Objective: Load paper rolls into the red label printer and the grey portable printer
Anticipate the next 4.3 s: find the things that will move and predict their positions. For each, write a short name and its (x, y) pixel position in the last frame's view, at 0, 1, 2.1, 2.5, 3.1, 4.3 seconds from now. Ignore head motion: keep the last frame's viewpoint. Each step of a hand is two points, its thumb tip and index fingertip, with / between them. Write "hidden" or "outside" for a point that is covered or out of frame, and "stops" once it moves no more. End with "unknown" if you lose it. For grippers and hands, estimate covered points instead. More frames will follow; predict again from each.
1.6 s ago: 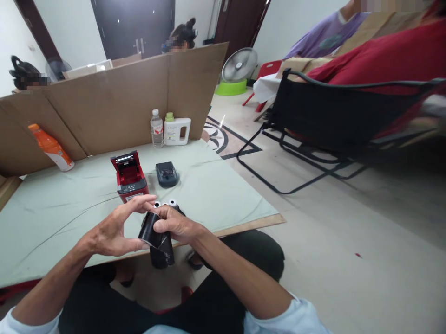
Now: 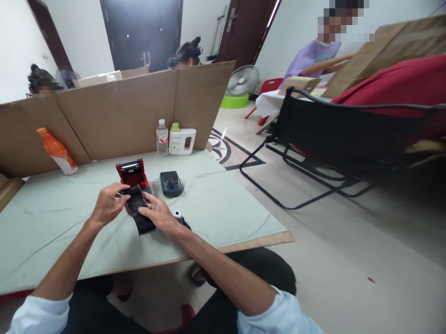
left hand: (129, 196)/(132, 189) (128, 184)/(131, 183) (126, 202)/(128, 189) stops
right hand: (136, 209)/(135, 194) (137, 205)/(135, 200) (139, 212)/(136, 208) (153, 197)/(148, 191) (151, 203)/(146, 188) (149, 203)/(146, 188)

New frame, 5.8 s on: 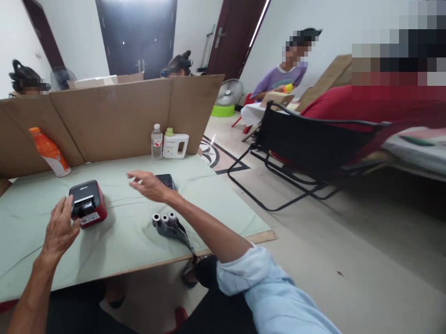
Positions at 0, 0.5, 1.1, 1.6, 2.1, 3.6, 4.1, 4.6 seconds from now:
grey portable printer: (166, 182) (166, 182) (162, 183) (140, 191) stops
left hand: (81, 216)/(75, 194) (153, 197)/(151, 182) (161, 196)/(158, 183) (139, 204)/(136, 189) (139, 205)/(131, 188) (137, 192)/(136, 183) (141, 205)/(135, 185) (142, 205)/(134, 186)
right hand: (130, 184)/(124, 177) (177, 180)/(174, 180) (169, 184)/(169, 190) (149, 192)/(149, 197) (151, 196)/(147, 198) (155, 195)/(149, 194) (154, 198)/(148, 194) (153, 200)/(147, 195)

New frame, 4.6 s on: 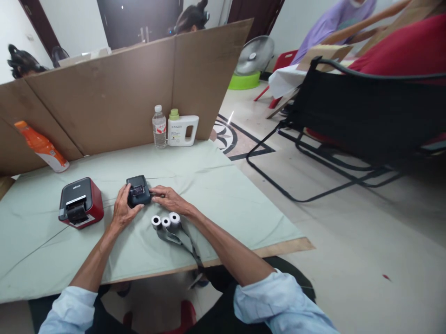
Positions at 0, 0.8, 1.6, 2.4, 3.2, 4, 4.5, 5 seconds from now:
thin dark paper roll: hidden hidden hidden hidden hidden (135, 186) (134, 180) (142, 176)
left hand: (141, 204)/(131, 183) (136, 209)/(130, 193) (128, 191)/(128, 187) (127, 191)/(128, 180) (127, 189)/(128, 176) (125, 184)/(126, 175) (130, 179)/(133, 180) (143, 167)/(138, 173)
right hand: (152, 199)/(145, 193) (151, 204)/(146, 194) (148, 204)/(144, 190) (147, 203)/(144, 190) (146, 203)/(144, 191) (146, 202)/(143, 190) (147, 200)/(143, 189) (154, 183)/(150, 175)

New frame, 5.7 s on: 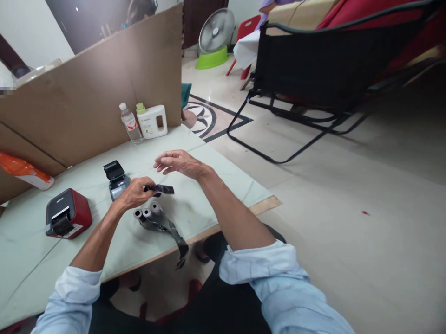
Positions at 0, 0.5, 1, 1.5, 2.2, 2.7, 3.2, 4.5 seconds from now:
thin dark paper roll: (152, 188) (163, 202) (163, 202) (163, 202) hidden hidden hidden hidden
small white paper roll with dark tail: (139, 215) (139, 215) (134, 218) (134, 225) (129, 224) stops
small white paper roll with dark tail: (147, 214) (147, 214) (147, 214) (147, 212) (134, 207) (135, 199) (125, 202) (118, 190)
left hand: (153, 191)/(157, 193) (153, 203)/(159, 194) (135, 221)/(143, 215) (140, 221)/(149, 209) (131, 208)/(131, 204) (131, 202)/(130, 202) (120, 206)/(122, 202) (111, 193)/(120, 189)
right hand: (157, 163)/(155, 165) (156, 175)/(156, 176) (158, 211)/(152, 205) (159, 210)/(154, 209) (151, 212)/(140, 199) (137, 204)/(134, 199) (132, 202)/(128, 206) (123, 194)/(122, 196)

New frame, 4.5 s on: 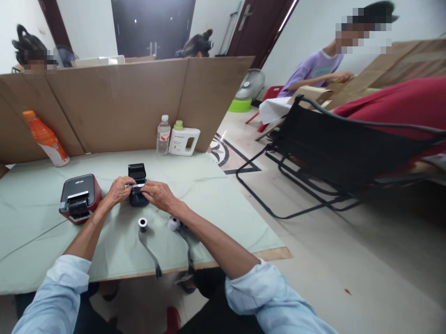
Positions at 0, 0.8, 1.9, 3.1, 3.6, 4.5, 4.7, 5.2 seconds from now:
grey portable printer: (138, 190) (138, 190) (138, 191) (138, 191) (138, 191) (165, 182) (173, 185) (175, 187)
left hand: (130, 188)/(138, 187) (125, 180)/(129, 171) (127, 190)/(135, 183) (137, 204)/(134, 186) (136, 203)/(133, 185) (160, 195)/(160, 175) (167, 198)/(168, 177) (162, 197)/(166, 179)
right hand: (143, 192)/(140, 194) (137, 194)/(139, 197) (138, 199)/(140, 200) (146, 203)/(142, 187) (147, 203)/(143, 187) (173, 187)/(168, 177) (181, 188)/(176, 180) (185, 190)/(183, 181)

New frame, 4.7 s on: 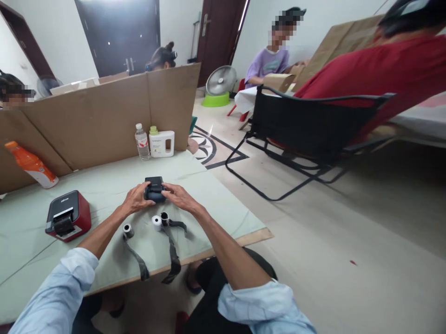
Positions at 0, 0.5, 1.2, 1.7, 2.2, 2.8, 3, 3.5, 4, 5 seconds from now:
red and black label printer: (68, 216) (68, 216) (68, 216) (68, 220) (114, 203) (116, 202) stops
left hand: (153, 203)/(151, 183) (146, 203)/(148, 186) (59, 226)/(48, 216) (71, 236)/(65, 218) (114, 218)/(110, 197) (112, 220)/(108, 197) (109, 219)/(106, 197) (110, 216)/(108, 198) (110, 216)/(109, 203) (109, 215)/(108, 207)
right hand: (162, 192)/(158, 185) (166, 193)/(165, 185) (119, 204)/(121, 187) unknown

